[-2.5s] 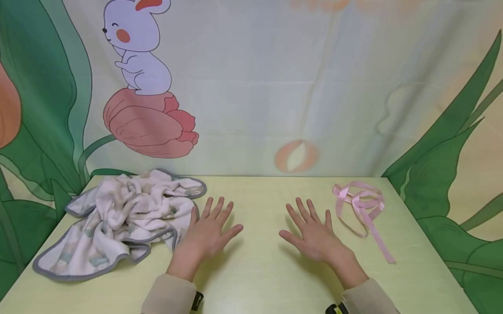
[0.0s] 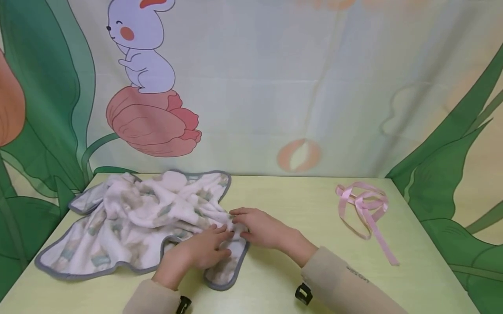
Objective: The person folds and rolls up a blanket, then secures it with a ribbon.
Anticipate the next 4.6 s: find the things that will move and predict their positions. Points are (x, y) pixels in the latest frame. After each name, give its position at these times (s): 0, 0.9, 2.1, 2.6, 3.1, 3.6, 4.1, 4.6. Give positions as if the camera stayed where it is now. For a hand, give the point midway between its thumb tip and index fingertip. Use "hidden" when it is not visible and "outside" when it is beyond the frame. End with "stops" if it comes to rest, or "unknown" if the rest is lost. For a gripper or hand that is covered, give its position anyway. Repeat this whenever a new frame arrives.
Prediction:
white teddy-bear blanket with grey trim: (149, 220) (167, 220) (212, 230) (227, 232) (234, 233) (237, 233) stops
left hand: (228, 233) (178, 201) unknown
right hand: (233, 221) (248, 235) (310, 234) (329, 234) (324, 216) (293, 195) (306, 198) (303, 195)

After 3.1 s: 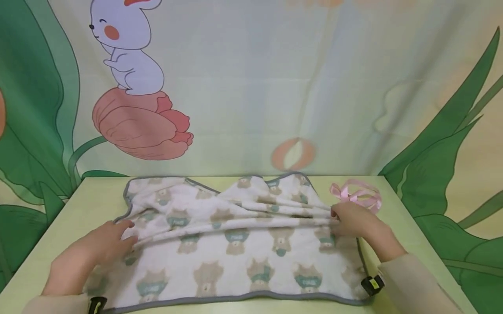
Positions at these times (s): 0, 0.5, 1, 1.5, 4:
left hand: (144, 222) (164, 185) (164, 195) (168, 194) (133, 223)
right hand: (319, 217) (288, 197) (301, 198) (298, 195) (324, 242)

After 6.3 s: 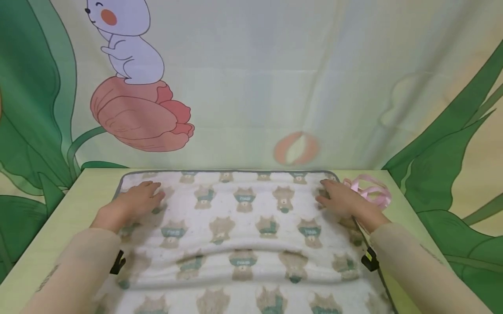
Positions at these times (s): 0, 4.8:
white teddy-bear blanket with grey trim: (240, 244) (233, 172)
right hand: (305, 188) (404, 156)

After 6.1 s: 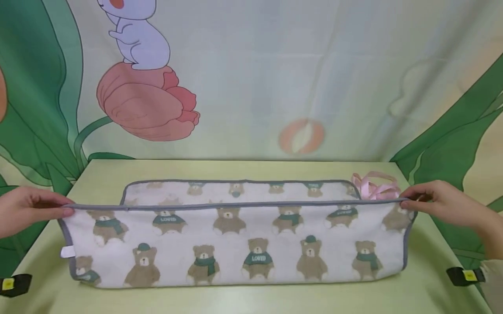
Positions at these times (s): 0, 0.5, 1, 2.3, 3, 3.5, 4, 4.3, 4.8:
white teddy-bear blanket with grey trim: (240, 235) (240, 217) (242, 217) (241, 221) (239, 214) (239, 216) (237, 214) (233, 214) (226, 218)
left hand: (91, 203) (117, 166) (132, 173) (140, 179) (148, 165) (240, 200) (276, 239) (264, 244) (238, 251)
right hand: (377, 198) (361, 174) (342, 174) (333, 186) (333, 182) (336, 177) (337, 188) (337, 192) (340, 200)

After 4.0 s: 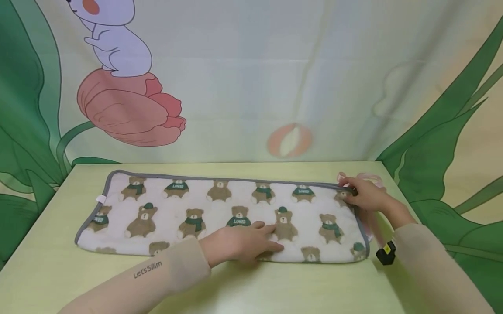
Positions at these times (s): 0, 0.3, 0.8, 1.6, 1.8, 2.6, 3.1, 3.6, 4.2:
white teddy-bear blanket with grey trim: (227, 218) (223, 219) (216, 224) (217, 226) (217, 226) (244, 233) (244, 230) (223, 230) (223, 228)
left hand: (266, 242) (255, 248) (230, 257) (323, 273) (319, 283) (361, 288) (343, 267) (276, 220) (231, 192)
right hand: (325, 189) (325, 193) (328, 200) (320, 209) (323, 208) (350, 199) (345, 183) (308, 167) (271, 155)

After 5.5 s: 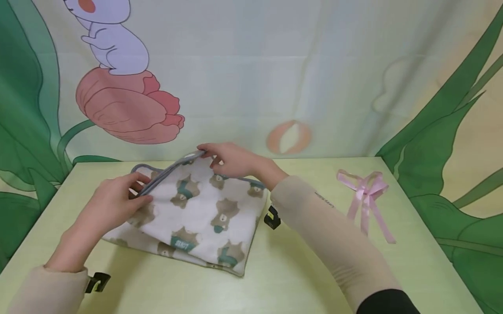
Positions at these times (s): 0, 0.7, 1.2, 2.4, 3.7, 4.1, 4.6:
white teddy-bear blanket with grey trim: (193, 214) (174, 214) (170, 216) (175, 216) (193, 223) (207, 227) (221, 228)
left hand: (158, 187) (122, 193) (117, 195) (127, 209) (161, 222) (173, 215) (196, 197)
right hand: (206, 157) (174, 166) (166, 167) (189, 190) (214, 198) (228, 204) (241, 214)

